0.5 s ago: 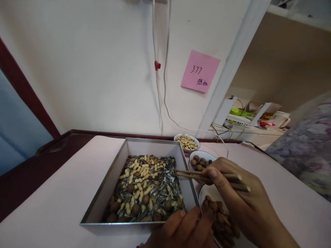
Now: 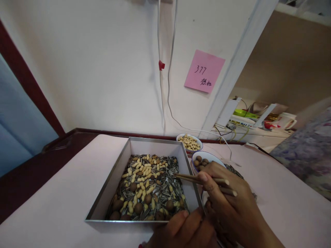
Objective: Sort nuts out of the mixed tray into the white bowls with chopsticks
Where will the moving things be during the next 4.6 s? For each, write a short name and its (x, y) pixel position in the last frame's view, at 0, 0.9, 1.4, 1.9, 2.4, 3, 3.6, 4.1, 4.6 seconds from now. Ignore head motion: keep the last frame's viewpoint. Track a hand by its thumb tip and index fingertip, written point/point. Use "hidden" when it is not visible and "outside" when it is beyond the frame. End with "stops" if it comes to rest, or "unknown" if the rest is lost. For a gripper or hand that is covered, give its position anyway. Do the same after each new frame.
pair of wooden chopsticks: (205, 182) (199, 182) (206, 181) (294, 170) (242, 183) (206, 181) (207, 182) (230, 182) (262, 183)
striped sunflower seed: hidden (169, 174) (172, 173) (228, 146) hidden hidden hidden hidden hidden
left hand: (217, 238)/(218, 226) (215, 236)/(211, 226) (214, 236)/(210, 224) (213, 233)/(212, 226) (214, 237)/(214, 227) (215, 234)/(216, 224) (215, 236)/(216, 225) (213, 236)/(213, 228) (215, 239)/(214, 229)
right hand: (202, 171)/(204, 191) (198, 173)/(200, 192) (207, 173)/(208, 192) (286, 163)/(278, 171) (242, 173)/(234, 189) (204, 171)/(205, 190) (205, 171)/(206, 191) unknown

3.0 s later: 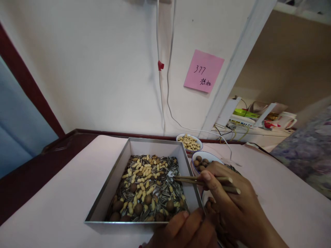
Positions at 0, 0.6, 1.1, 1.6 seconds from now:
pair of wooden chopsticks: (206, 182) (207, 182) (230, 183) (263, 183)

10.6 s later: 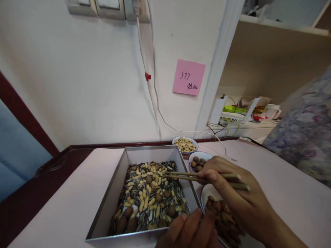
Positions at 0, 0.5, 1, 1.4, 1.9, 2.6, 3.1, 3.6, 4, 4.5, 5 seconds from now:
pair of wooden chopsticks: (206, 178) (191, 181) (240, 157) (226, 149) (207, 177) (192, 181) (227, 152) (219, 161) (190, 183) (204, 178) (214, 150)
pale peanut: hidden (164, 179) (179, 145) hidden hidden hidden hidden hidden hidden hidden hidden
pale peanut: hidden hidden hidden hidden hidden (161, 180) (182, 139) hidden hidden hidden hidden
left hand: (216, 233)/(215, 227) (212, 236)/(213, 226) (213, 233)/(214, 229) (213, 230)/(214, 227) (214, 233)/(214, 227) (216, 235)/(217, 226) (213, 228)/(216, 226) (213, 230)/(214, 229) (215, 232)/(216, 226) (222, 224)/(214, 211) (212, 230)/(214, 225)
right hand: (205, 169)/(203, 186) (189, 174)/(195, 191) (252, 148)/(238, 153) (231, 143)/(223, 145) (204, 168)/(206, 186) (191, 173)/(195, 190) (238, 146)/(226, 150) (228, 155)/(215, 158) (189, 177)/(188, 190) (206, 171)/(200, 184) (218, 148)/(211, 149)

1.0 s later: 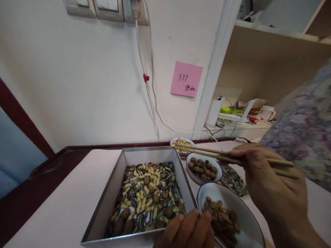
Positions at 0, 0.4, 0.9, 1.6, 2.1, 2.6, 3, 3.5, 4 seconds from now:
pair of wooden chopsticks: (235, 158) (223, 149) (203, 177) (189, 182) (223, 152) (215, 162) (188, 184) (200, 179) (210, 151)
pale peanut: hidden hidden hidden (158, 181) (179, 140) hidden hidden hidden hidden
pale peanut: hidden hidden hidden hidden hidden hidden (157, 181) (158, 175) hidden
left hand: (209, 233)/(211, 229) (210, 230)/(211, 227) (211, 233)/(211, 228) (213, 235)/(213, 227) (210, 229)/(212, 227) (210, 230)/(211, 229) (211, 233)/(212, 227) (218, 224)/(210, 211) (209, 230)/(211, 226)
right hand: (247, 149)/(234, 154) (227, 144)/(219, 146) (201, 168)/(202, 187) (188, 173)/(192, 190) (233, 147)/(223, 151) (224, 156)/(212, 159) (186, 177)/(185, 191) (203, 172)/(196, 184) (215, 149)/(207, 150)

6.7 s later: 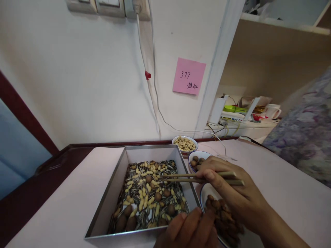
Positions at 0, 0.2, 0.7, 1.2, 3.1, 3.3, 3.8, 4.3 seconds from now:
pair of wooden chopsticks: (203, 178) (194, 181) (187, 182) (231, 154) (193, 186) (204, 180) (223, 146) (224, 150)
pale peanut: hidden (155, 182) (154, 182) (175, 142) hidden hidden hidden hidden
pale peanut: hidden hidden hidden hidden (156, 190) (157, 185) (183, 137) hidden
right hand: (203, 169)/(200, 185) (194, 171)/(194, 187) (188, 174)/(190, 190) (243, 147)/(229, 152) (193, 176)/(195, 193) (210, 166)/(204, 181) (234, 140)/(224, 144) (237, 143)/(222, 148)

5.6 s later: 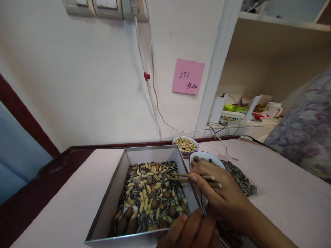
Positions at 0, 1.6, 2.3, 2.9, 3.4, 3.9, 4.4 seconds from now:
pair of wooden chopsticks: (194, 179) hidden (199, 185) (190, 191) (197, 189) (250, 155) (219, 149)
pale peanut: hidden hidden hidden (156, 188) (155, 186) (181, 141) hidden

